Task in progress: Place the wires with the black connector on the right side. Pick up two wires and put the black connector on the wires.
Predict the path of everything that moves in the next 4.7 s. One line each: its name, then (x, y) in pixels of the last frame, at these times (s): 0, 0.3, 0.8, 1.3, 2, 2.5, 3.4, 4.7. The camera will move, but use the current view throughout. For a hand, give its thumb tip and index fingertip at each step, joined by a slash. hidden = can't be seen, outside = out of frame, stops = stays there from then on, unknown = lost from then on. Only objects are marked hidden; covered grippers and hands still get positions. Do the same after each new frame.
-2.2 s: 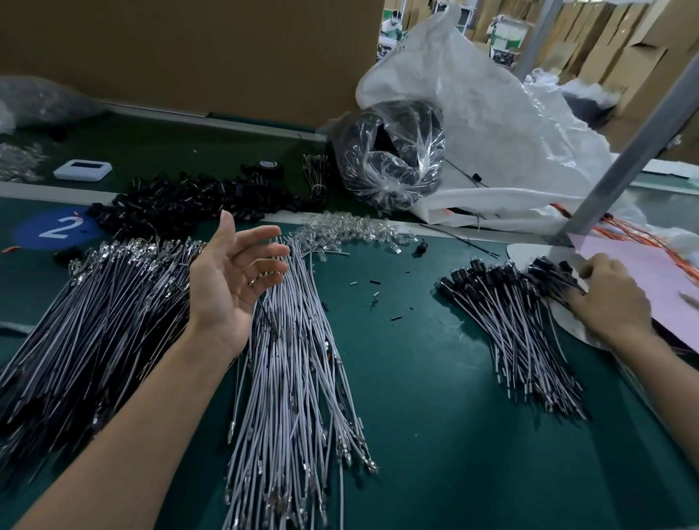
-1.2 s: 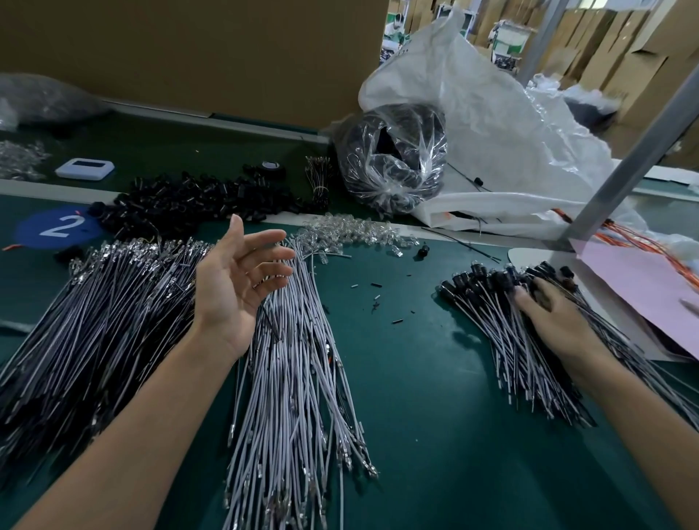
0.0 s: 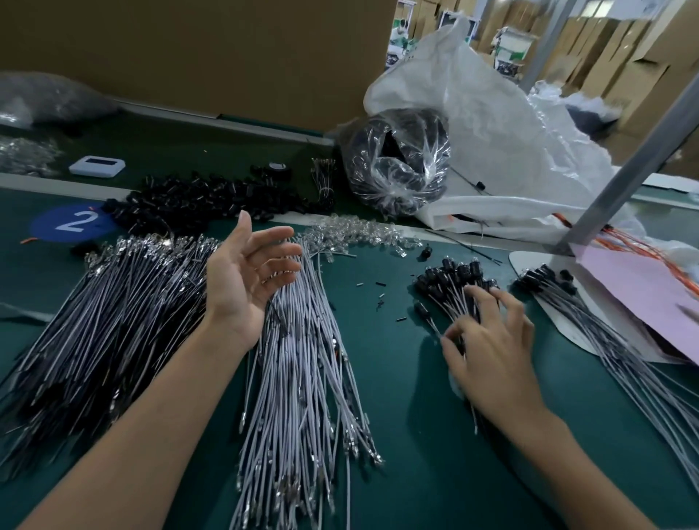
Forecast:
bundle of short wires with black connectors: (457, 306) (429, 294) (480, 325) stops
long light gray wire: hidden hidden (316, 312) (459, 302) (388, 332) (367, 331) (397, 368) (369, 262)
short dark wire: hidden hidden hidden hidden (292, 267) (325, 251) (329, 273) (361, 259)
left hand: (247, 213)/(296, 234) (238, 211)/(287, 231) (228, 212)/(278, 231) (228, 235)/(233, 224) (266, 255)/(275, 247) (325, 252)/(329, 250) (305, 238)/(313, 239) (262, 198)/(266, 198)
right hand: (445, 344)/(453, 347) (435, 311)/(440, 306) (308, 288)/(317, 302) (492, 155)/(478, 150) (373, 253)/(370, 258) (341, 261)/(341, 263) (339, 281)/(337, 286) (369, 265)/(368, 267)

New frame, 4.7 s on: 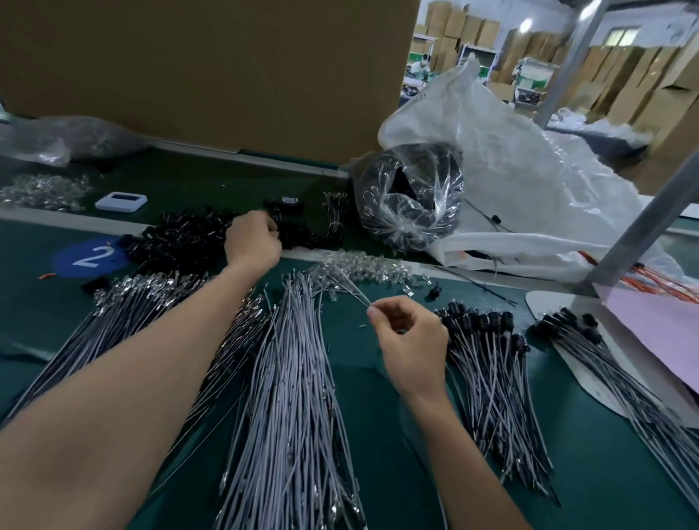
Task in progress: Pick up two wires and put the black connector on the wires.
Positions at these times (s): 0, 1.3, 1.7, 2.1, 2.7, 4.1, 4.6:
left hand: (268, 234)/(273, 235) (304, 293)/(307, 278) (304, 292)/(307, 278) (308, 294)/(311, 278) (314, 299)/(309, 272) (305, 294)/(306, 281) (303, 291)/(305, 279)
right hand: (369, 308)/(368, 311) (365, 309)/(365, 310) (365, 309)/(365, 310) (367, 307)/(366, 309) (369, 307)/(367, 312) (379, 308)/(377, 300) (381, 310)/(378, 304)

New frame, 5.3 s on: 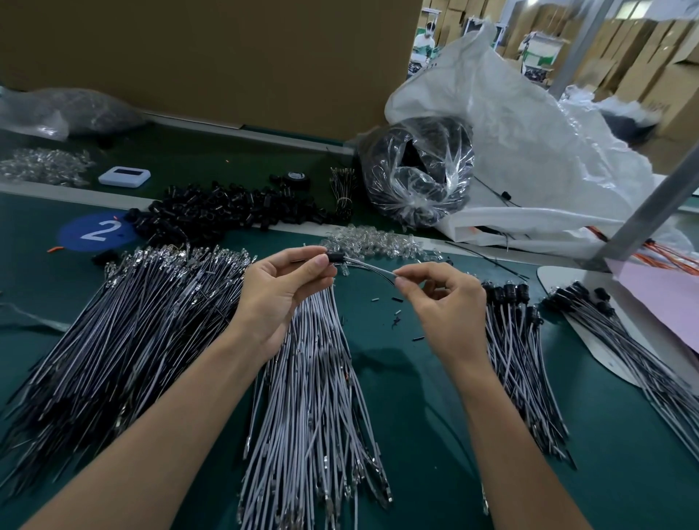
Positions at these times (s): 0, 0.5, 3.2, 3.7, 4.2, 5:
long light gray wire: (389, 273) (382, 275) hidden (429, 385) (407, 376) (404, 372)
short dark wire: (377, 272) (364, 278) hidden (398, 343) (371, 323) (374, 328)
black connector: (335, 258) (344, 265) hidden (361, 278) (350, 271) (348, 274)
left hand: (323, 263)/(326, 253) (334, 269)/(333, 256) (331, 269)/(335, 281) (357, 272)/(361, 252) (354, 272)/(341, 238) (329, 255)/(340, 254)

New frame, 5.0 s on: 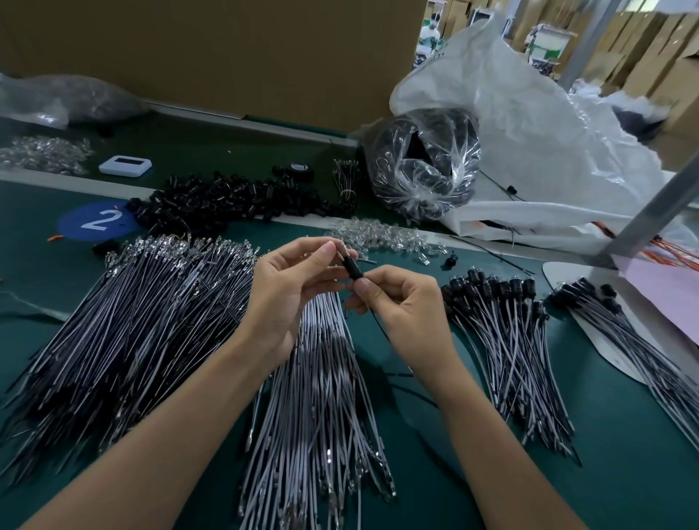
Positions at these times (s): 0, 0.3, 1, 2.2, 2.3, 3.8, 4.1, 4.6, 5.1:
long light gray wire: (408, 367) (413, 373) (408, 378) (377, 303) (377, 303) (522, 462) (513, 455) (516, 458) (522, 460)
black connector: (352, 268) (354, 269) (354, 273) (358, 272) (358, 272) (360, 258) (357, 251) (361, 257) (361, 273)
left hand: (333, 248)/(344, 247) (338, 249)/(348, 248) (346, 257)/(354, 247) (351, 259)/(354, 250) (352, 260)/(357, 251) (368, 271)/(378, 256) (365, 266)/(372, 251) (372, 271)/(374, 252) (364, 264)/(365, 248)

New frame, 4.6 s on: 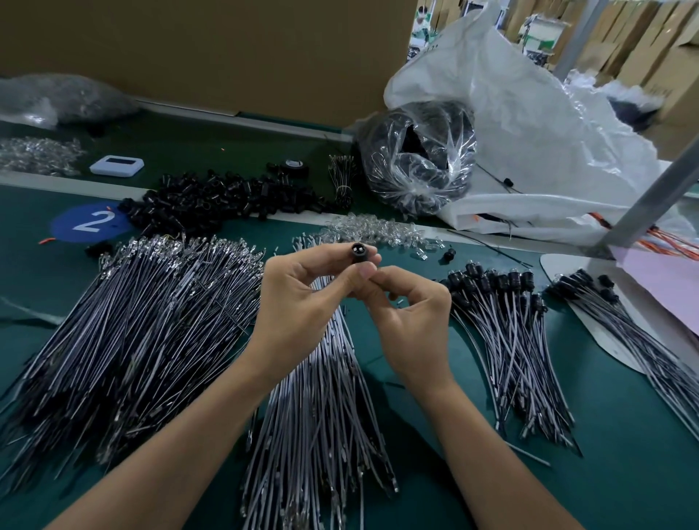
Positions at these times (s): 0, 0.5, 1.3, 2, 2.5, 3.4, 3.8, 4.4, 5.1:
long light gray wire: (519, 450) (525, 452) (531, 459) (540, 466) (536, 462) (544, 467) (528, 453) stops
black connector: (359, 252) (360, 269) (353, 271) (358, 270) (356, 280) (366, 265) (364, 260) (369, 268) (350, 251)
left hand: (371, 266)/(372, 247) (363, 259)/(363, 243) (354, 266)/(352, 256) (358, 272)/(361, 253) (361, 277)/(358, 268) (376, 282)/(378, 252) (379, 277)/(381, 254) (378, 286)/(382, 266) (361, 267)/(359, 245)
right hand: (355, 275)/(348, 281) (350, 280)/(348, 279) (351, 286)/(347, 274) (358, 285)/(351, 264) (343, 291)/(341, 276) (354, 281)/(347, 284) (355, 280)/(348, 284) (357, 280)/(351, 283) (341, 291)/(334, 290)

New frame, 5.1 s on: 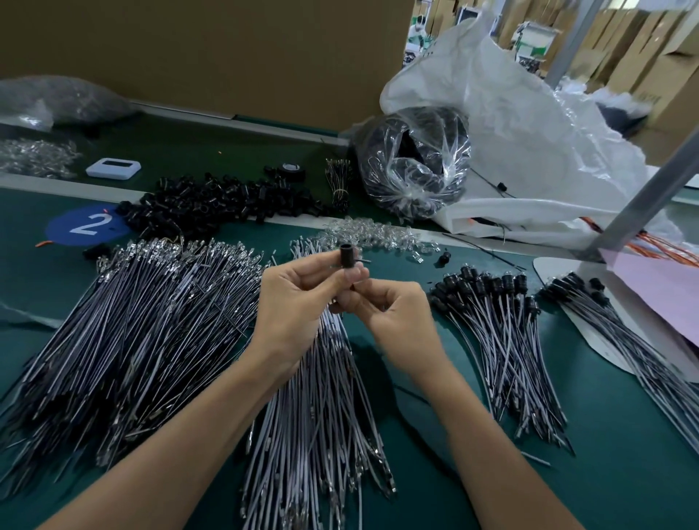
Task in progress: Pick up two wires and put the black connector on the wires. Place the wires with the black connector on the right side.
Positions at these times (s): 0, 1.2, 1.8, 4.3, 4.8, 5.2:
long light gray wire: (526, 456) (382, 421) (383, 423) hidden hidden hidden
black connector: (347, 256) (356, 274) (360, 278) hidden hidden hidden
left hand: (359, 271)/(356, 250) (356, 291)/(359, 262) (357, 293)/(362, 266) (234, 219)/(288, 232) (209, 204)/(256, 211) (218, 203)/(265, 216)
right hand: (339, 295)/(332, 293) (369, 263)/(368, 252) (369, 273)/(369, 263) (576, 262)/(584, 247) (282, 309)/(312, 323) (287, 304)/(279, 296)

